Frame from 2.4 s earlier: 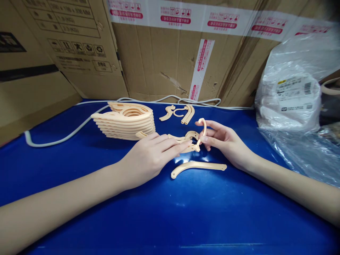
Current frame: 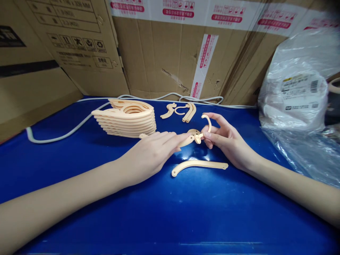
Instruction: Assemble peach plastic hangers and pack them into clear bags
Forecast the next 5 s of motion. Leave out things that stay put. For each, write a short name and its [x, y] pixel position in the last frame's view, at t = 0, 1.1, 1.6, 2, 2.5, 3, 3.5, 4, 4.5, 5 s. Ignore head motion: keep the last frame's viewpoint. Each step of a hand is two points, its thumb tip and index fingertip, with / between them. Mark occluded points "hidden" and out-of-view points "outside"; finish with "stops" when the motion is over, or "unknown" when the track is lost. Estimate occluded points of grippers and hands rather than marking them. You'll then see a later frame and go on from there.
peach plastic hanger hook: [209, 127] [210, 129] [213, 129] [214, 130] [215, 132] [214, 133] [210, 141] [192, 131] [187, 129] [191, 132]
curved peach hanger arm: [184, 143] [187, 146] [188, 146] [187, 147] [188, 147] [187, 148] [131, 146] [157, 168] stops
curved peach hanger arm: [199, 164] [199, 164] [199, 164] [199, 164] [199, 164] [199, 164] [199, 164] [194, 162] [195, 156] [192, 157]
left hand: [179, 150]/[191, 135] [177, 151]/[191, 141] [178, 149]/[190, 142] [177, 150]/[188, 142] [178, 151]/[187, 143] [179, 151]/[188, 145] [186, 156]/[179, 161] [191, 156]/[180, 160] [189, 149]/[186, 151] [187, 145]/[189, 152]
right hand: [203, 134]/[203, 117] [201, 137]/[199, 118] [203, 137]/[201, 118] [205, 136]/[201, 119] [207, 137]/[200, 118] [207, 140]/[198, 121] [201, 148]/[195, 114] [191, 166]/[189, 160] [202, 153]/[195, 157] [193, 160]/[200, 161]

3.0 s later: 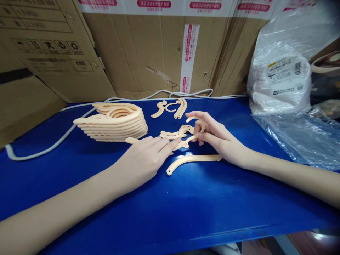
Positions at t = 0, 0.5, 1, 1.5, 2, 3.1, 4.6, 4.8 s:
peach plastic hanger hook: [202, 127] [198, 136] [179, 128] [175, 127] [179, 129] [181, 129] [189, 136] [188, 136]
curved peach hanger arm: [178, 146] [116, 152] [146, 171] [145, 168] [146, 169] [148, 171] [120, 151] [121, 150]
curved peach hanger arm: [193, 158] [193, 158] [188, 158] [188, 152] [185, 154] [184, 156] [193, 153] [196, 146]
left hand: [169, 150]/[179, 143] [176, 154]/[171, 160] [181, 153]/[170, 159] [178, 147]/[176, 149] [176, 143]/[180, 149] [180, 149]/[183, 151] [176, 161]/[168, 167] [177, 159]/[169, 163]
right hand: [197, 135]/[185, 117] [189, 145]/[180, 111] [183, 164]/[182, 158] [193, 149]/[187, 153] [185, 157]/[192, 157] [186, 161]/[192, 158] [182, 160]/[193, 154] [180, 158]/[194, 148]

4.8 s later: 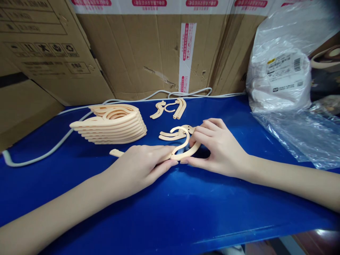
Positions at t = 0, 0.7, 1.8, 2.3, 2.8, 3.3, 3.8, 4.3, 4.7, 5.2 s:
peach plastic hanger hook: [188, 137] [189, 140] [181, 128] [187, 126] [195, 127] [193, 130] [191, 132] [191, 131] [191, 130] [189, 128]
curved peach hanger arm: [119, 154] [120, 152] [123, 152] [183, 161] [199, 147] [197, 148] [195, 149] [183, 149] [179, 155] [182, 151]
curved peach hanger arm: [195, 147] [194, 142] [187, 132] [192, 119] [197, 123] [195, 125] [194, 127] [195, 127] [196, 122] [196, 120]
small peach hanger clip: [174, 137] [174, 137] [174, 137] [174, 137] [181, 134] [169, 137] [169, 140] [167, 141] [158, 148] [162, 147]
small peach hanger clip: [185, 128] [185, 128] [185, 128] [185, 128] [185, 128] [174, 135] [173, 138] [170, 138] [165, 136] [168, 141]
left hand: [177, 161]/[169, 166] [174, 162]/[174, 160] [174, 161]/[182, 154] [178, 166]/[177, 162] [180, 166]/[182, 138] [174, 154]/[166, 145] [166, 151]/[168, 141] [162, 146]/[165, 141] [150, 138]/[161, 133] [168, 147]/[163, 147]
right hand: [180, 160]/[194, 150] [181, 157]/[187, 137] [185, 154]/[180, 144] [198, 131]/[194, 129] [199, 125]/[200, 122] [199, 127]/[196, 124] [199, 125]/[192, 127] [189, 151]/[194, 151] [188, 157]/[188, 151] [187, 156]/[187, 149]

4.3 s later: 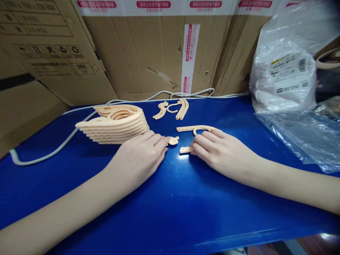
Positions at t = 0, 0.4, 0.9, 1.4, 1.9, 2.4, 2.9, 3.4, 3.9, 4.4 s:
curved peach hanger arm: [187, 149] [183, 155] [186, 152] [186, 150] [186, 154] stops
curved peach hanger arm: [199, 127] [200, 123] stops
small peach hanger clip: [171, 142] [162, 149] [167, 148] [173, 148] [172, 154] [171, 158] [170, 153] [171, 156] stops
small peach hanger clip: [174, 139] [169, 136] [172, 141] [167, 143] stops
left hand: [166, 147]/[168, 142] [154, 139]/[165, 134] [173, 148]/[167, 148] [173, 151]/[171, 156] [175, 159]/[165, 155] [175, 157]/[165, 163] [174, 156]/[164, 163] [177, 160]/[168, 157] [174, 159]/[163, 155] [175, 160]/[165, 157]
right hand: [192, 152]/[197, 152] [192, 158]/[192, 152] [191, 157]/[191, 150] [191, 155]/[189, 147] [191, 158]/[187, 149] stops

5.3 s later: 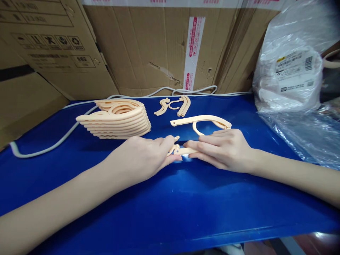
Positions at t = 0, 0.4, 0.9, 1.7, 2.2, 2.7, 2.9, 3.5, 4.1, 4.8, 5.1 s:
peach plastic hanger hook: [194, 127] [195, 126] [191, 131] [194, 129] [195, 127] [195, 126] [195, 126] [193, 129] [193, 128] [191, 127] [185, 130]
curved peach hanger arm: [186, 151] [186, 150] [186, 150] [186, 150] [185, 153] [185, 151] [186, 151] [187, 150] [187, 151] [191, 151] [191, 143]
curved peach hanger arm: [201, 118] [202, 118] [196, 125] [200, 120] [202, 117] [202, 117] [201, 117] [198, 122] [199, 120] [196, 118] [187, 121]
left hand: [183, 158]/[166, 149] [180, 156]/[165, 152] [179, 156]/[157, 155] [180, 156]/[162, 151] [173, 147]/[162, 159] [181, 156]/[161, 159] [180, 154]/[164, 157] [176, 153]/[165, 153] [175, 153]/[165, 159] [180, 156]/[167, 160] [173, 150]/[162, 155]
right hand: [193, 155]/[187, 146] [192, 154]/[186, 144] [192, 155]/[184, 148] [193, 155]/[185, 145] [191, 157]/[187, 147] [193, 154]/[188, 145] [193, 155]/[188, 145] [192, 156]/[184, 147] [192, 156]/[184, 147] [191, 159]/[185, 145] [200, 136]/[199, 131]

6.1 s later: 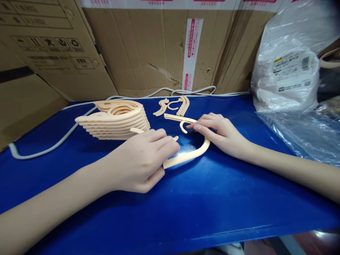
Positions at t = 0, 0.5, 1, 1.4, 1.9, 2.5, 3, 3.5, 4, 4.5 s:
peach plastic hanger hook: [182, 125] [183, 125] [185, 122] [185, 122] [185, 121] [185, 120] [185, 118] [182, 139] hidden hidden
curved peach hanger arm: [189, 156] [191, 157] [191, 156] [191, 156] [190, 157] [190, 160] [194, 162] [189, 157] [187, 157] [189, 173]
curved peach hanger arm: [188, 120] [191, 120] [193, 119] [195, 118] [195, 118] [195, 117] [193, 114] [187, 129] [185, 135] [188, 147]
small peach hanger clip: [138, 130] [180, 139] [182, 139] [186, 142] [189, 151] [181, 157] [183, 162] [180, 154] [183, 152] [184, 169]
left hand: [161, 157]/[170, 160] [167, 152]/[183, 146] [168, 153]/[185, 147] [169, 154]/[185, 148] [170, 154]/[183, 149] [175, 156]/[182, 150] [185, 178]/[177, 161] [177, 163]/[179, 152] [176, 160]/[179, 152] [177, 174]/[178, 170]
right hand: [194, 127]/[187, 131] [195, 127]/[189, 131] [195, 126]/[189, 128] [196, 124]/[188, 128] [195, 125]/[189, 127] [195, 126]/[190, 130] [196, 126]/[193, 131] [199, 135]/[194, 141] [198, 140]/[192, 148] [194, 145]/[189, 142]

